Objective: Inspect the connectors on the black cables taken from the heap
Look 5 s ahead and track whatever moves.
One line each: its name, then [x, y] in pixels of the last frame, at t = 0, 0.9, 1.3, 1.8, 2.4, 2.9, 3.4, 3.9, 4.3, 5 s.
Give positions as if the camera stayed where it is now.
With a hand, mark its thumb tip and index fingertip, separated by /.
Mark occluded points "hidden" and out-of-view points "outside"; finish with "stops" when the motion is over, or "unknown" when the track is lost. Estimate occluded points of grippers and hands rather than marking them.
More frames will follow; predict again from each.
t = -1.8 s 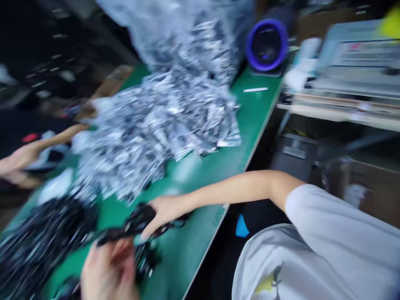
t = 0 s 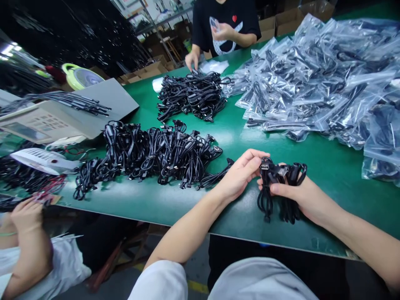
bunch of coiled black cables: [283, 185] [328, 162] [328, 164] [332, 165] [325, 173] [296, 181] [296, 179] [297, 181] [297, 181] [303, 192]
coiled black cable: [216, 176] [216, 176] [216, 176] [216, 176] [230, 175] [254, 181] [268, 174] [267, 178] [267, 178] [270, 174]
left hand: [260, 157]/[268, 159] [290, 193]/[279, 187] [281, 186]/[267, 182] [285, 191]/[271, 179] [235, 169]/[232, 159] [260, 177]/[254, 159] [271, 181]/[262, 163] [273, 176]/[256, 161] [271, 172]/[257, 162] [262, 173]/[261, 154]
right hand: [268, 188]/[266, 181] [302, 162]/[314, 151] [310, 169]/[317, 157] [315, 169]/[322, 153] [299, 184]/[293, 155] [276, 184]/[271, 177] [271, 188]/[272, 181] [273, 187]/[277, 184] [275, 184]/[276, 180] [290, 184]/[284, 177]

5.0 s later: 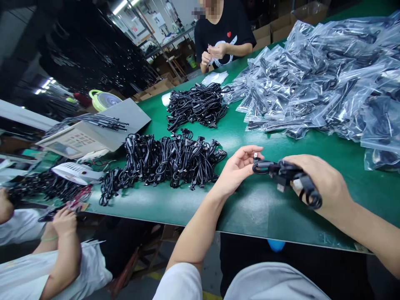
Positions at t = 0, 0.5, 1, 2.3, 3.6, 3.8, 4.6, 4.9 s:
bunch of coiled black cables: [300, 182] [287, 192] [300, 184] [318, 150] [206, 111] [208, 115] [223, 116] [223, 116]
coiled black cable: [269, 168] [265, 168] [263, 186] [289, 164] hidden hidden hidden hidden
coiled black cable: hidden hidden hidden [225, 181] [221, 174] [224, 189] [265, 170] [267, 176]
left hand: [260, 167]/[259, 150] [254, 164]/[255, 150] [250, 158]/[256, 151] [298, 197]/[288, 198] [210, 175]/[227, 165] [204, 160]/[222, 159] [251, 170]/[253, 158] [265, 175]/[256, 167]
right hand: [288, 176]/[282, 170] [289, 173]/[281, 175] [277, 194]/[266, 180] [293, 156]/[292, 148] [220, 115]/[210, 106] [222, 121]/[214, 110] [264, 181]/[259, 182] [265, 188]/[261, 195]

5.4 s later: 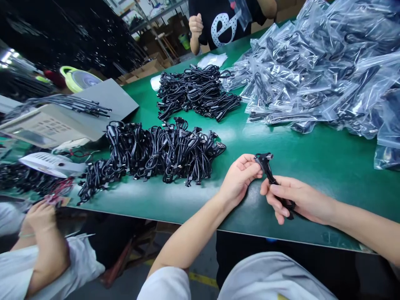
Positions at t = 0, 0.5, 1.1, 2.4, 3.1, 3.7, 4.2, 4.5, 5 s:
coiled black cable: [273, 182] [274, 182] [278, 186] [304, 158] [310, 165] [304, 170] [315, 177] [305, 184] [305, 183]
coiled black cable: hidden hidden hidden hidden hidden [224, 128] [290, 171] [283, 178] [285, 177]
left hand: [263, 165]/[258, 162] [265, 165]/[259, 159] [262, 163]/[274, 158] [287, 184]/[296, 200] [184, 152]/[167, 140] [209, 147]/[210, 139] [277, 166]/[267, 160] [281, 172]/[267, 172] [276, 168]/[263, 158]
right hand: [267, 186]/[264, 195] [269, 181]/[262, 186] [266, 184]/[272, 192] [289, 150]/[297, 157] [284, 159]/[285, 157] [287, 157]/[272, 155] [288, 167]/[282, 176] [279, 176]/[277, 186] [280, 172]/[277, 181]

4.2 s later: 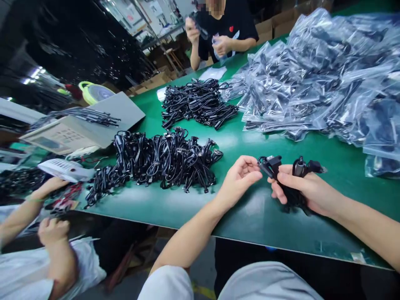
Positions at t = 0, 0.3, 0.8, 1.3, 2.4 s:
coiled black cable: [301, 183] [290, 189] [290, 189] [287, 174] [308, 161]
coiled black cable: [276, 177] [270, 184] [272, 183] [268, 165] [291, 168]
left hand: [263, 173]/[256, 167] [266, 178]/[256, 178] [263, 174]/[253, 164] [264, 174]/[254, 164] [289, 204]/[278, 196]
right hand: [274, 173]/[270, 182] [266, 182]/[265, 192] [266, 178]/[266, 186] [265, 179]/[277, 178] [288, 149]/[289, 148]

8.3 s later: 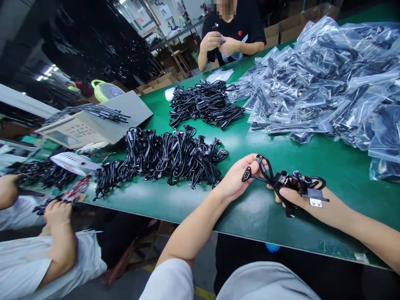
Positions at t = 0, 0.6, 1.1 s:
coiled black cable: [301, 188] [303, 180] [299, 184]
coiled black cable: [267, 173] [283, 167] [282, 184]
left hand: [262, 160]/[265, 165] [268, 170]/[267, 152] [266, 167]/[271, 160]
right hand: [278, 194]/[284, 202] [280, 177]/[277, 181] [278, 180]/[273, 181]

